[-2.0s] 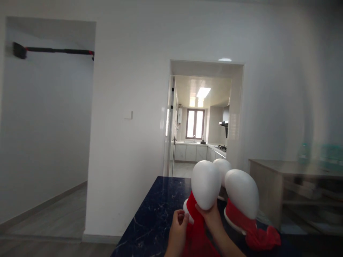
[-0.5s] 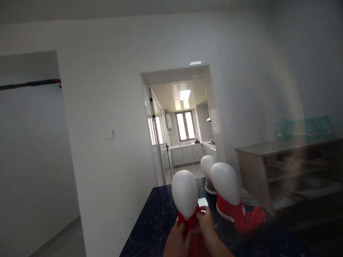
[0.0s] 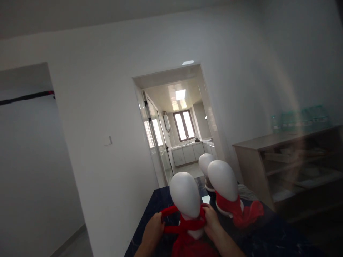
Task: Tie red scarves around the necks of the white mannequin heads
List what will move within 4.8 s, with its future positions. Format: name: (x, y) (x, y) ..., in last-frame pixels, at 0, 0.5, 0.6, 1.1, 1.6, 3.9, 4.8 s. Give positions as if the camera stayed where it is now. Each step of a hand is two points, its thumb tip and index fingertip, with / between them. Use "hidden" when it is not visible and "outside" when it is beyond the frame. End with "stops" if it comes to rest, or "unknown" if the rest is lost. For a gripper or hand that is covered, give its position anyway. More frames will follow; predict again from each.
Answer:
white mannequin head: (185, 196) (185, 196) (185, 196) (185, 196) (185, 196) (180, 206) (146, 194)
red scarf: (187, 234) (182, 238) (181, 237) (183, 241) (179, 234) (194, 246) (175, 238)
left hand: (162, 223)/(164, 220) (171, 208)/(170, 200) (171, 217)/(171, 205) (174, 240)/(182, 225) (176, 235)/(182, 226) (192, 237)/(179, 212) (154, 205)/(147, 203)
right hand: (200, 206)/(202, 204) (193, 212)/(195, 205) (193, 214)/(195, 206) (194, 219)/(194, 220) (179, 239)/(181, 235) (196, 214)/(194, 215) (194, 226)/(193, 232)

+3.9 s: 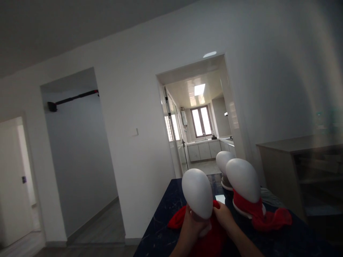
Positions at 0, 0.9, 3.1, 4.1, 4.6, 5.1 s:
white mannequin head: (197, 195) (166, 180) (161, 186) stops
white mannequin head: (243, 183) (243, 183) (243, 183) (232, 185) (226, 187) (217, 193)
red scarf: (208, 234) (187, 211) (150, 226) (169, 240) stops
light red scarf: (262, 216) (262, 216) (262, 216) (249, 220) (242, 223) (232, 238)
left hand: (206, 225)/(195, 201) (172, 191)/(166, 188) (191, 230)/(187, 204) (224, 250)/(220, 229) (237, 213)/(227, 202) (222, 215)/(213, 211)
right hand: (211, 206)/(209, 207) (209, 217)/(207, 222) (192, 178)/(191, 181) unknown

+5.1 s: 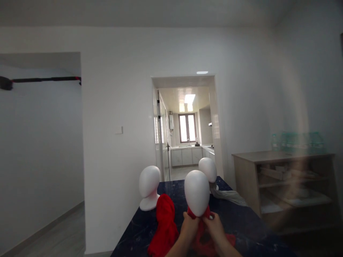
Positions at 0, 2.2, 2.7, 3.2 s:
white mannequin head: (197, 194) (231, 178) (222, 190) (203, 194)
light red scarf: (206, 234) (181, 189) (174, 211) (172, 222)
left hand: (200, 214)/(193, 212) (163, 163)/(167, 161) (170, 172)/(169, 172) (172, 245)/(167, 224)
right hand: (201, 214)/(205, 212) (219, 191)/(229, 184) (214, 205)/(223, 199) (198, 211)/(206, 201)

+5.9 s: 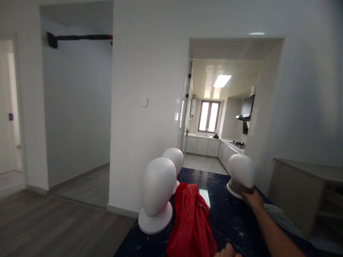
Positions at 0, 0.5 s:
white mannequin head: (241, 173) (249, 185)
right hand: (243, 191)/(247, 190) (260, 201)/(259, 200)

